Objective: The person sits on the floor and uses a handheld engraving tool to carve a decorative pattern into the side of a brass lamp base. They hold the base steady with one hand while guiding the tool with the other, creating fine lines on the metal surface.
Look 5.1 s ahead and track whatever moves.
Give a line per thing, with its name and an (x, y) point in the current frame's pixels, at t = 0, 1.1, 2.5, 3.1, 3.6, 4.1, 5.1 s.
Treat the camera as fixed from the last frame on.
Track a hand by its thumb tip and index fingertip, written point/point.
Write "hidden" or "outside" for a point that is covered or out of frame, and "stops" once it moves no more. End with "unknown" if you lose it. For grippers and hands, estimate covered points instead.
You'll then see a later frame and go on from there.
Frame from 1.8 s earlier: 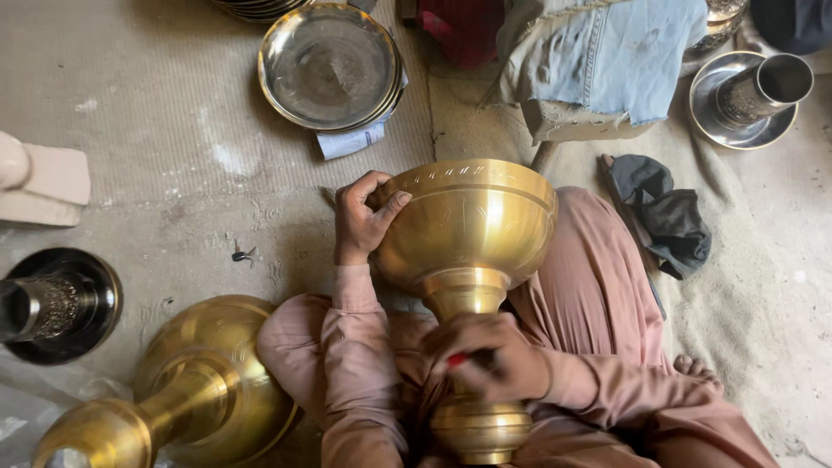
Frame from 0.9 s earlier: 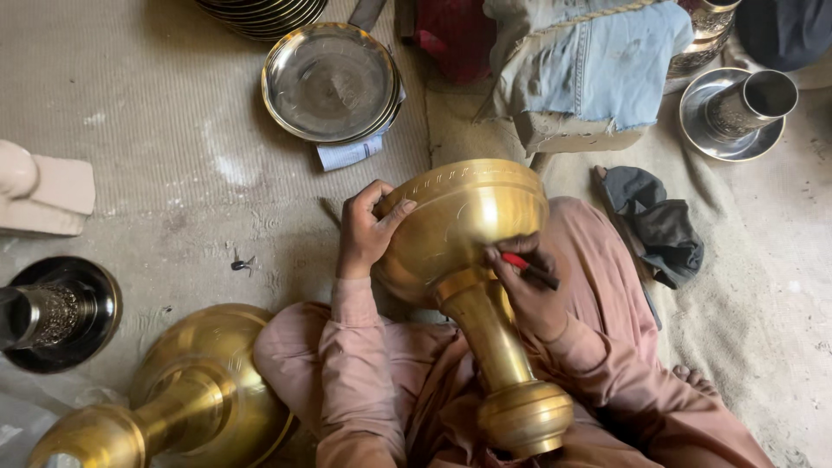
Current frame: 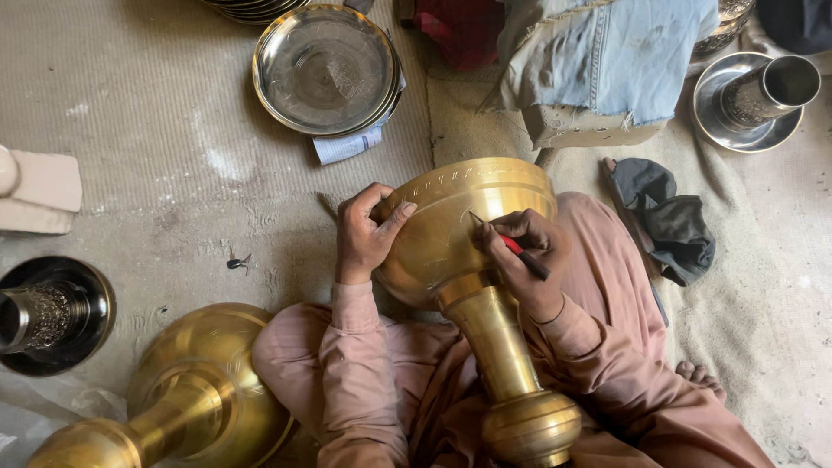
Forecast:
brass lamp base: (471, 269) (467, 270) (457, 288) stops
red and black engraving tool: (515, 248) (501, 263) (532, 264) (505, 229) (509, 219) (520, 236) (537, 255)
right hand: (492, 229)/(500, 239) (476, 251)/(484, 253) (509, 265)/(512, 248) (488, 244)/(478, 223) (496, 239)/(482, 228) (506, 240)/(500, 228) (511, 256)/(517, 247)

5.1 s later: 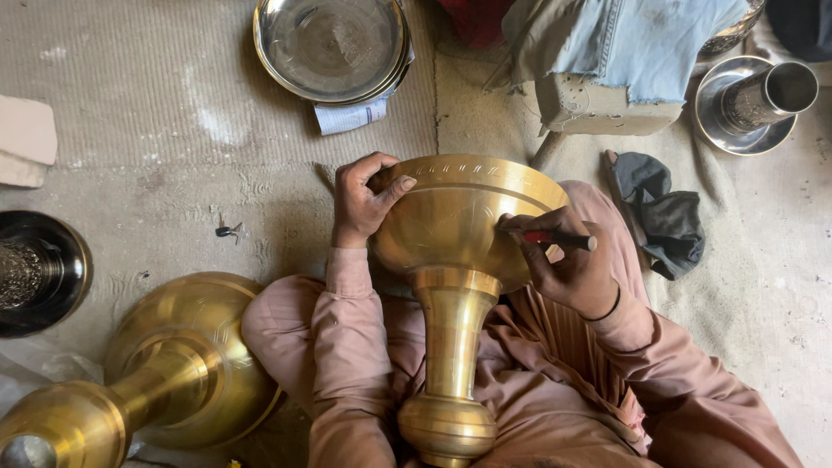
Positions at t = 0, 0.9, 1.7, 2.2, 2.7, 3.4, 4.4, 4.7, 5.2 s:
brass lamp base: (460, 265) (459, 266) (461, 259) (467, 255) (476, 247) stops
red and black engraving tool: (546, 237) (549, 266) (488, 390) (504, 377) (558, 310) (534, 226) (524, 229) (512, 245) (509, 245)
left hand: (416, 178)/(399, 175) (411, 177)/(396, 174) (380, 177)/(373, 173) (363, 222)/(362, 204) (415, 183)/(397, 169) (411, 192)/(396, 168) stops
right hand: (519, 236)/(527, 228) (530, 257)/(541, 253) (475, 418)/(471, 407) (493, 403)/(490, 391) (530, 319)/(533, 311) (514, 205)/(519, 210) (498, 222)/(510, 229) (492, 230)/(496, 236) (489, 244)/(498, 240)

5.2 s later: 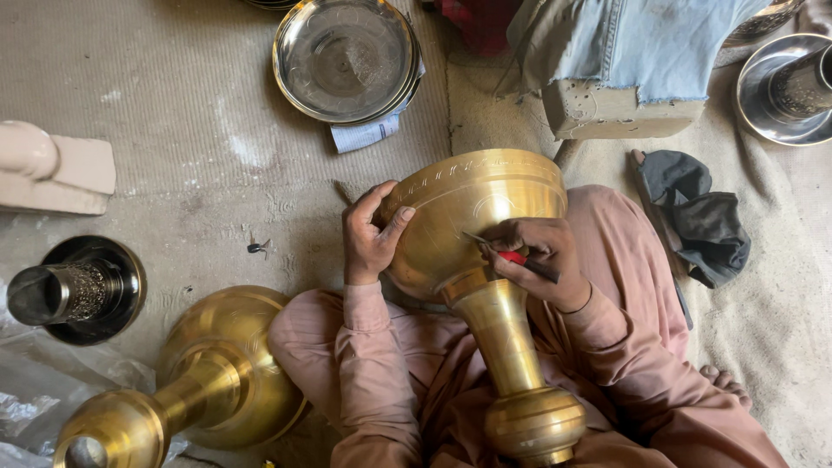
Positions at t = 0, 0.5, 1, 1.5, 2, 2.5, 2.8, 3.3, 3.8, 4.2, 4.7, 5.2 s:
red and black engraving tool: (515, 259) (540, 248) (546, 225) (539, 208) (539, 204) (547, 205) (547, 207) (556, 223) (562, 233) (567, 233) (570, 247) (572, 268)
right hand: (495, 259)/(504, 254) (514, 244)/(522, 239) (520, 228)/(518, 217) (520, 222)/(511, 206) (520, 223)/(512, 212) (522, 218)/(517, 205) (526, 222)/(521, 208) (533, 234)/(532, 220) (536, 242)/(537, 234) (540, 241)/(540, 234) (545, 250)/(547, 240) (552, 259)/(556, 252)

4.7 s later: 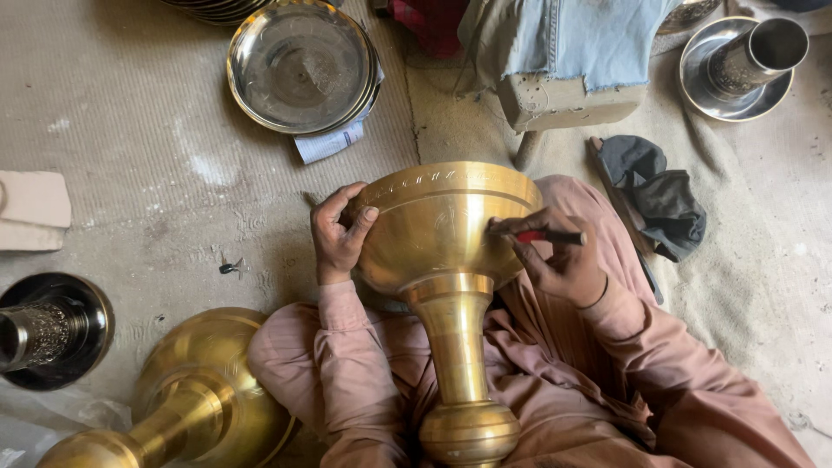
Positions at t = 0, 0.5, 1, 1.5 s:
red and black engraving tool: (536, 235) (539, 255) (444, 382) (462, 365)
left hand: (375, 208)/(369, 186) (374, 204)/(367, 185) (357, 204)/(355, 181) (360, 220)/(367, 211)
right hand: (513, 241)/(514, 230) (520, 249)/(523, 241) (446, 399)/(437, 392) (453, 387)/(447, 378)

